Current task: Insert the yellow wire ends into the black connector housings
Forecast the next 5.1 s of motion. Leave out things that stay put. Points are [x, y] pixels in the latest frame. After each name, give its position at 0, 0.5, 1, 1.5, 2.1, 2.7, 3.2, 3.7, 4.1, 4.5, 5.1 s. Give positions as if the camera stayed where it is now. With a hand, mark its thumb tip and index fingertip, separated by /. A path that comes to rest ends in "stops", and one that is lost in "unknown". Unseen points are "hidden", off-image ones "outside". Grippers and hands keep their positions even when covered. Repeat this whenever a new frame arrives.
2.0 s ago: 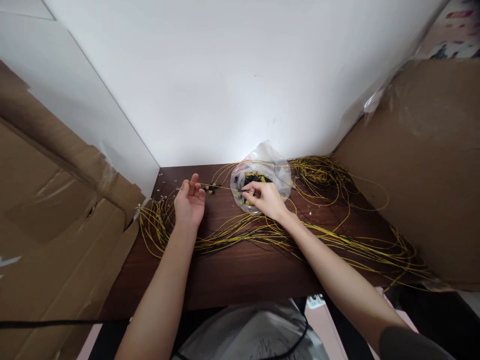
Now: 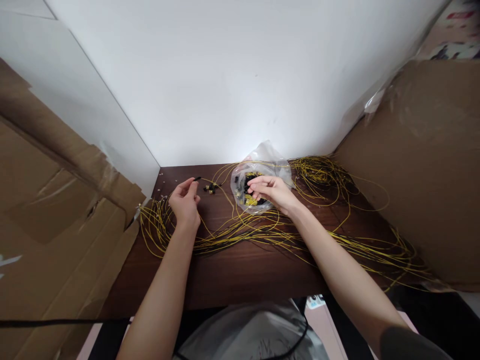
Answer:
thin yellow wire: [221, 188] [230, 187] [239, 198] [229, 185] [226, 182] [230, 189] [230, 182] [224, 180] [220, 180] [228, 180] [232, 193]
small black connector housing: [197, 179] [214, 181] [236, 191] [246, 186] [249, 183] [249, 183] [250, 181] [249, 181] [250, 181] [247, 185] [241, 191]
left hand: [200, 182]/[195, 179] [213, 183]/[212, 180] [234, 194]/[236, 187] [218, 186]/[217, 186] [191, 185]/[190, 185] [218, 189]/[221, 188] [216, 184]/[218, 185] [201, 181]/[201, 181] [193, 182]/[192, 183] [219, 190]/[212, 171] [230, 191]/[233, 194]
right hand: [251, 188]/[248, 185] [247, 188]/[245, 184] [239, 196]/[237, 193] [245, 187]/[245, 186] [249, 184]/[247, 184] [250, 184]/[248, 184] [252, 183]/[250, 182] [253, 182]/[251, 181] [253, 181]/[252, 181] [247, 186]/[246, 186] [241, 194]/[240, 193]

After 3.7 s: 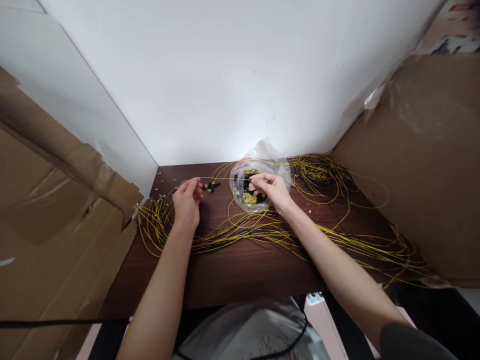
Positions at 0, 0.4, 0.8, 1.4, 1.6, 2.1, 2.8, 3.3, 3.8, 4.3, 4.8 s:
thin yellow wire: [222, 179] [219, 179] [227, 178] [231, 191] [230, 190] [225, 184] [230, 186] [234, 190] [231, 185] [226, 183] [224, 183]
small black connector housing: [248, 179] [249, 179] [245, 183] [239, 189] [239, 188] [243, 184] [243, 185] [241, 188] [243, 185] stops
left hand: [199, 180]/[199, 180] [191, 181]/[190, 182] [218, 189]/[210, 169] [229, 189]/[232, 192] [222, 186]/[226, 189] [205, 181]/[207, 183] [221, 182]/[223, 183] [230, 189]/[233, 190] [222, 184]/[225, 184] [205, 179]/[207, 179] [200, 179]/[202, 179]
right hand: [251, 180]/[250, 179] [252, 180]/[251, 180] [246, 184]/[245, 185] [240, 192]/[239, 191] [240, 191]/[240, 191] [246, 186]/[243, 187] [244, 187]/[242, 187] [243, 190]/[241, 190] [244, 186]/[243, 187] stops

